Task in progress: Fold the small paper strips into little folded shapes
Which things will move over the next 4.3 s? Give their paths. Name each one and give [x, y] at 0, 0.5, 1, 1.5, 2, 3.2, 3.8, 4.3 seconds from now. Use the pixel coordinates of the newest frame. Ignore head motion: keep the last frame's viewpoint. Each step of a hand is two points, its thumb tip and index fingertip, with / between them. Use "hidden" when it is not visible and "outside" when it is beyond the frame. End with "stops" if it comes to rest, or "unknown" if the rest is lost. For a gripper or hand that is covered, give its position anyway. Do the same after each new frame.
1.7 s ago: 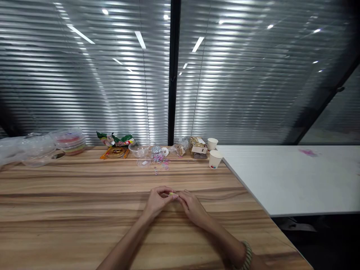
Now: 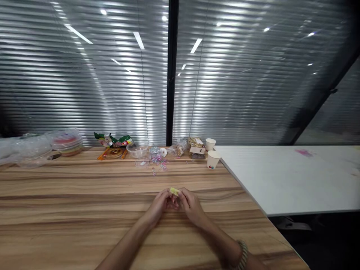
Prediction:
right hand: [179, 193]/[176, 201] [177, 197]/[174, 204] [177, 196]/[175, 203] [177, 197]/[174, 203] [176, 197]/[174, 204] stops

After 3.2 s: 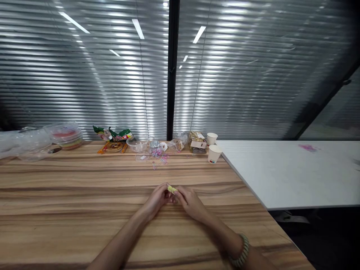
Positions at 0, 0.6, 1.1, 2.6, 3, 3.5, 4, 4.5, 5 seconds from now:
left hand: [172, 186]/[170, 191] [172, 186]/[170, 192] [172, 185]/[172, 192] [175, 190]/[174, 198] [174, 190]/[176, 199] [173, 194]/[174, 197] [175, 188]/[177, 185] [176, 191]/[177, 187] [175, 193]/[176, 192]

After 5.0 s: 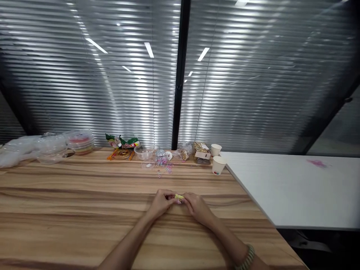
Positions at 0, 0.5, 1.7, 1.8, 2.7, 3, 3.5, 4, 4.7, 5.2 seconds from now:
thin pink band: [179, 202] [180, 201] [178, 200] [178, 200] [177, 197] [178, 196] [181, 197] [181, 198] [176, 194] [177, 194]
left hand: [180, 201]/[181, 201] [181, 201]/[181, 202] [180, 199]/[180, 200] [180, 199]/[180, 200] [179, 196]/[179, 200] [180, 195]/[178, 200] [181, 195]/[181, 200] [182, 196]/[182, 199] [178, 192]/[179, 189] [180, 196]/[177, 188]

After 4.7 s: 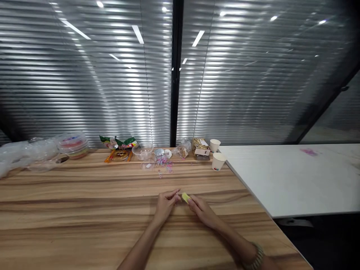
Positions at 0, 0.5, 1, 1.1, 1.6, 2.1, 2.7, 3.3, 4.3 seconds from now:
folded yellow paper strip: [186, 197] [183, 197] [184, 193] [184, 193] [182, 201] [185, 193] [188, 193] [182, 197] [168, 186]
thin pink band: [178, 197] [179, 197] [177, 196] [177, 197] [183, 206] hidden hidden hidden [175, 202]
left hand: [180, 195]/[181, 190] [183, 199]/[179, 190] [182, 199]/[178, 189] [183, 201]/[179, 187] [187, 208]/[184, 193] [187, 203]/[189, 200] [186, 196]/[185, 205] [183, 195]/[184, 197] [165, 191]/[167, 189]

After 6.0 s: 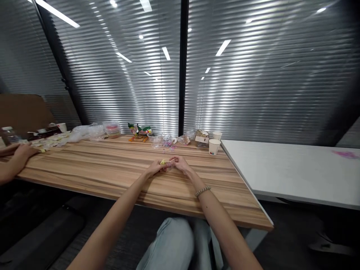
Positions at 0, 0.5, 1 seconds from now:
right hand: [168, 160]/[169, 159] [165, 164]/[166, 166] unknown

